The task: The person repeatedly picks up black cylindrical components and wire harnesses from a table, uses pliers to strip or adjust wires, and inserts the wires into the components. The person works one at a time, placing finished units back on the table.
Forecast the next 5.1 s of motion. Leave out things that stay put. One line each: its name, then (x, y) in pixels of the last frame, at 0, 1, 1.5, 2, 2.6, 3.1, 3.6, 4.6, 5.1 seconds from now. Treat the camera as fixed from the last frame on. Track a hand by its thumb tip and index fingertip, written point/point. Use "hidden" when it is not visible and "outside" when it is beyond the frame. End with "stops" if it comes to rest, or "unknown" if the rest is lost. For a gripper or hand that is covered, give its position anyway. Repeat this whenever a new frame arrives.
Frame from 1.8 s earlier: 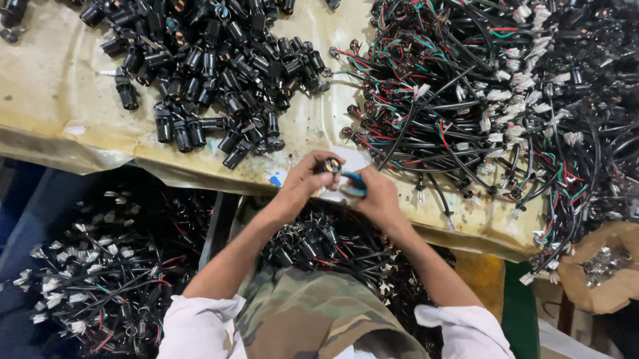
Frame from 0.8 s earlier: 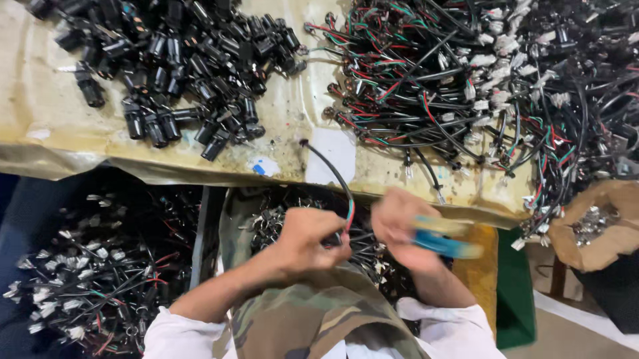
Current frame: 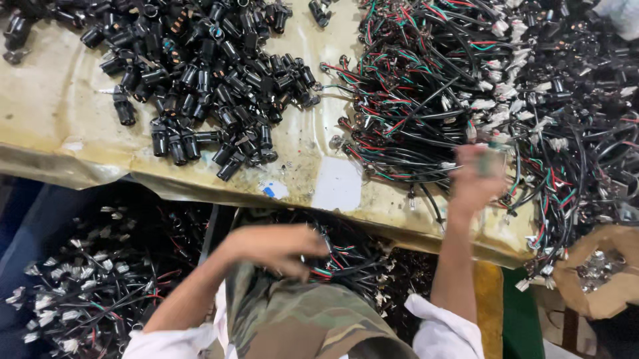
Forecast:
blue-handled pliers: (487, 163) (345, 196) (373, 238) (369, 248) (420, 258) (416, 232) (365, 234) (462, 253) (452, 224)
black cylindrical component: hidden (325, 177) (317, 194) (332, 255) (350, 274) (341, 240) (332, 236) (349, 260) (324, 256)
black wire harness: hidden (394, 145) (380, 193) (339, 198) (376, 215) (371, 198) (367, 192) (374, 216) (366, 231)
left hand: (305, 265)/(325, 245) (313, 176)/(333, 176) (323, 182)/(329, 187) (343, 270)/(345, 253) (365, 288)/(352, 277) (357, 250)/(355, 231) (345, 251)/(337, 232) (360, 266)/(363, 247) (334, 270)/(349, 259)
right hand: (476, 147)/(483, 152) (340, 199)/(346, 187) (357, 236)/(363, 233) (345, 254)/(350, 239) (422, 268)/(395, 271) (378, 229)/(385, 225) (341, 234)/(346, 228) (444, 273)/(433, 263) (404, 228)/(411, 230)

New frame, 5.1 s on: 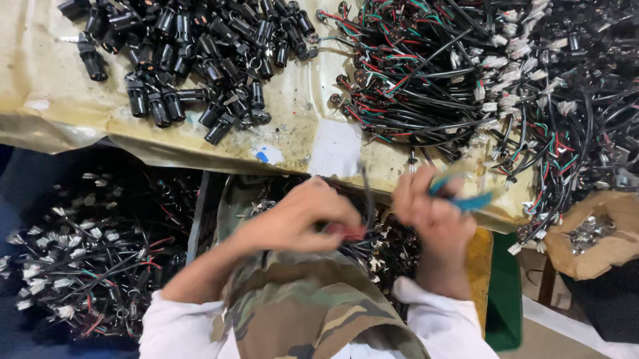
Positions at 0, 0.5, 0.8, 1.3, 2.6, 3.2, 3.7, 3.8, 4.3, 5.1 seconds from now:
blue-handled pliers: (461, 194) (413, 124) (378, 178) (336, 159) (440, 245) (523, 160) (339, 164) (339, 164) (389, 224) (422, 239)
black cylindrical component: (219, 130) (219, 130) (225, 129) (313, 156) (362, 245) hidden hidden hidden hidden hidden
black wire harness: hidden hidden hidden (365, 118) (382, 186) hidden hidden hidden hidden hidden
black cylindrical component: hidden hidden hidden hidden hidden hidden (250, 113) (288, 125) (338, 213) (347, 253)
black wire harness: hidden hidden hidden hidden hidden hidden (400, 123) (402, 120) (411, 147) (366, 184)
left hand: (334, 242)/(350, 230) (272, 212)/(273, 185) (234, 142)/(217, 127) (326, 169)/(316, 147) (369, 262)/(365, 247) (267, 182)/(264, 156) (274, 119)/(257, 99) (298, 136)/(286, 114) (345, 228)/(345, 212) (363, 264)/(352, 250)
right hand: (410, 199)/(416, 201) (393, 120)/(400, 113) (346, 175)/(357, 166) (329, 174)/(334, 155) (443, 258)/(410, 252) (465, 142)/(470, 141) (344, 173)/(346, 151) (344, 175)/(346, 156) (368, 212)/(375, 205) (420, 250)/(390, 251)

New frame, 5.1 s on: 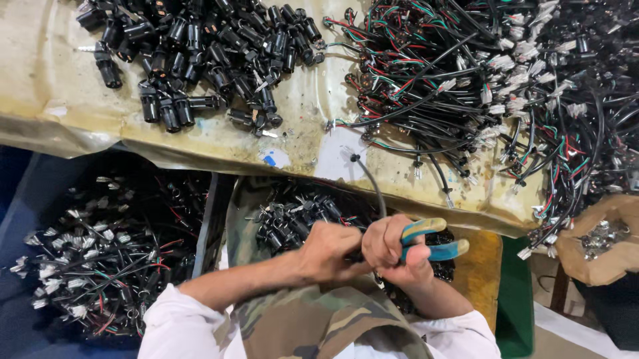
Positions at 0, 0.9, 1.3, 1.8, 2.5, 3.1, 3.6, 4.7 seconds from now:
blue-handled pliers: (429, 241) (503, 141) (352, 164) (367, 160) (505, 216) (446, 242) (462, 190) (352, 162)
black cylindrical component: (241, 118) (241, 116) (286, 143) (297, 156) (334, 194) (348, 238) (330, 260) hidden
black wire harness: hidden (431, 110) (333, 137) (340, 140) (407, 154) (349, 182) (366, 243) hidden
left hand: (371, 267)/(360, 252) (243, 127)/(240, 104) (272, 136)/(293, 128) (300, 157)/(305, 151) (347, 211)/(355, 193) (359, 243)/(356, 231) (333, 274)/(332, 266) (311, 144)/(297, 122)
right hand: (428, 251)/(397, 253) (452, 135)/(452, 127) (350, 178)/(352, 158) (359, 171)/(357, 156) (444, 175)/(448, 174) (408, 233)/(399, 233) (432, 195)/(418, 196) (362, 173)/(359, 152)

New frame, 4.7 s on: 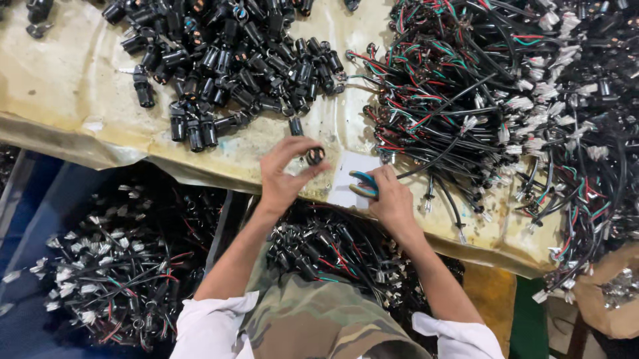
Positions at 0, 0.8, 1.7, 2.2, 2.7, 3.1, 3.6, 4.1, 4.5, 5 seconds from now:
blue-handled pliers: (364, 184) (382, 227) (419, 132) (366, 187) (362, 188) (389, 240) (468, 257) (458, 179) (402, 168) (365, 182)
black cylindrical component: (315, 156) (345, 231) (320, 256) hidden hidden hidden hidden hidden hidden hidden
black wire harness: (435, 160) (381, 179) (356, 269) hidden hidden hidden hidden hidden hidden hidden
black cylindrical component: hidden hidden hidden (330, 79) (347, 144) (355, 233) (368, 268) (319, 266) hidden hidden
black wire harness: hidden hidden hidden (417, 131) (414, 137) (413, 143) (399, 207) (369, 273) hidden hidden
black cylindrical component: hidden hidden hidden hidden hidden (320, 108) (320, 108) (320, 108) (320, 108) (337, 137)
black wire harness: hidden hidden hidden hidden hidden hidden hidden hidden (372, 189) (429, 155)
left hand: (326, 166)/(314, 145) (359, 248)/(361, 230) (304, 271)/(332, 258) (319, 80)/(335, 71) (360, 157)/(356, 138) (362, 250)/(362, 236) (375, 277)/(373, 259) (331, 286)/(349, 274) (328, 219)/(338, 201) (339, 148)/(337, 128)
right hand: (373, 195)/(371, 175) (360, 234)/(371, 227) (420, 132)/(428, 119) (370, 190)/(374, 181) (358, 200)/(367, 182) (381, 240)/(387, 226) (463, 282)/(423, 264) (417, 179)/(423, 182) (389, 155)/(393, 150) (372, 196)/(374, 175)

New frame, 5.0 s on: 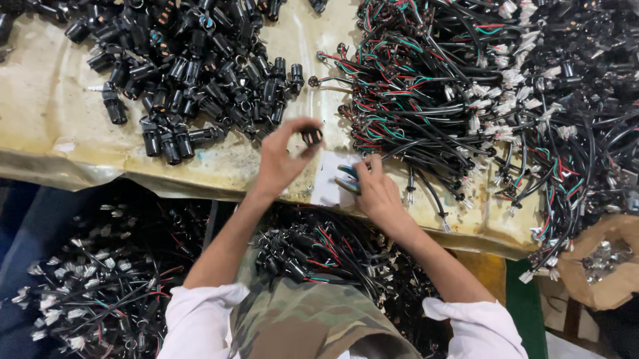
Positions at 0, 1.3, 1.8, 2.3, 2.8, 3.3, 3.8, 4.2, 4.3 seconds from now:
blue-handled pliers: (349, 179) (364, 225) (373, 236) (427, 247) (385, 114) (371, 143) (332, 188) (405, 199) (434, 235)
black cylindrical component: (312, 136) (328, 242) (338, 250) (355, 282) (311, 276) hidden hidden hidden hidden
black wire harness: (409, 147) (338, 176) (344, 179) (365, 213) (366, 297) hidden hidden hidden hidden
black cylindrical component: hidden hidden hidden hidden hidden hidden (299, 133) (324, 201) (335, 224)
black wire harness: hidden hidden hidden hidden hidden (350, 183) (394, 148) (403, 155) (399, 146)
left hand: (318, 148)/(313, 127) (343, 263)/(346, 248) (352, 262)/(350, 249) (362, 297)/(353, 280) (310, 296)/(332, 281) (313, 76)/(297, 68) (309, 144)/(306, 126) (334, 214)/(341, 198) (344, 238)/(353, 220)
right hand: (358, 193)/(358, 172) (345, 252)/(347, 236) (349, 249)/(352, 236) (450, 270)/(406, 268) (359, 134)/(375, 123) (375, 139)/(373, 136) (340, 201)/(338, 180) (358, 202)/(367, 192) (369, 228)/(379, 214)

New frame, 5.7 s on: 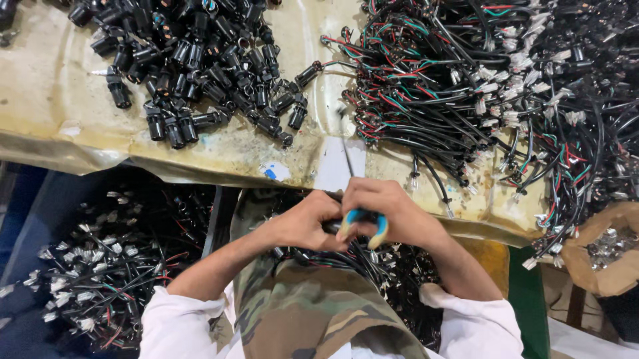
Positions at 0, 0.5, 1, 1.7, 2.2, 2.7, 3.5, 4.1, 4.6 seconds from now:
blue-handled pliers: (363, 223) (439, 232) (450, 126) (358, 162) (345, 169) (370, 201) (382, 203) (385, 211) (439, 232)
black cylindrical component: (332, 226) (349, 255) (299, 271) hidden hidden hidden hidden hidden hidden
black wire harness: (348, 162) (348, 183) (333, 295) hidden hidden hidden hidden hidden hidden
black cylindrical component: (309, 73) (309, 73) (309, 73) (307, 67) (318, 159) (334, 210) (340, 212) (339, 218) (343, 237)
black wire harness: hidden hidden hidden hidden (348, 110) (326, 158) (342, 176) (342, 181) (342, 198)
left hand: (346, 249)/(352, 233) (357, 255)/(347, 246) (318, 284)/(327, 270) (315, 80)/(305, 65) (332, 171)/(332, 145) (346, 224)/(352, 207) (351, 226)/(345, 210) (348, 236)/(346, 216) (359, 240)/(353, 229)
right hand: (352, 233)/(353, 214) (457, 248)/(406, 241) (415, 121)/(420, 127) (360, 174)/(361, 161) (350, 178)/(350, 161) (353, 204)/(356, 196) (350, 212)/(359, 201) (357, 221)/(362, 211) (414, 236)/(398, 224)

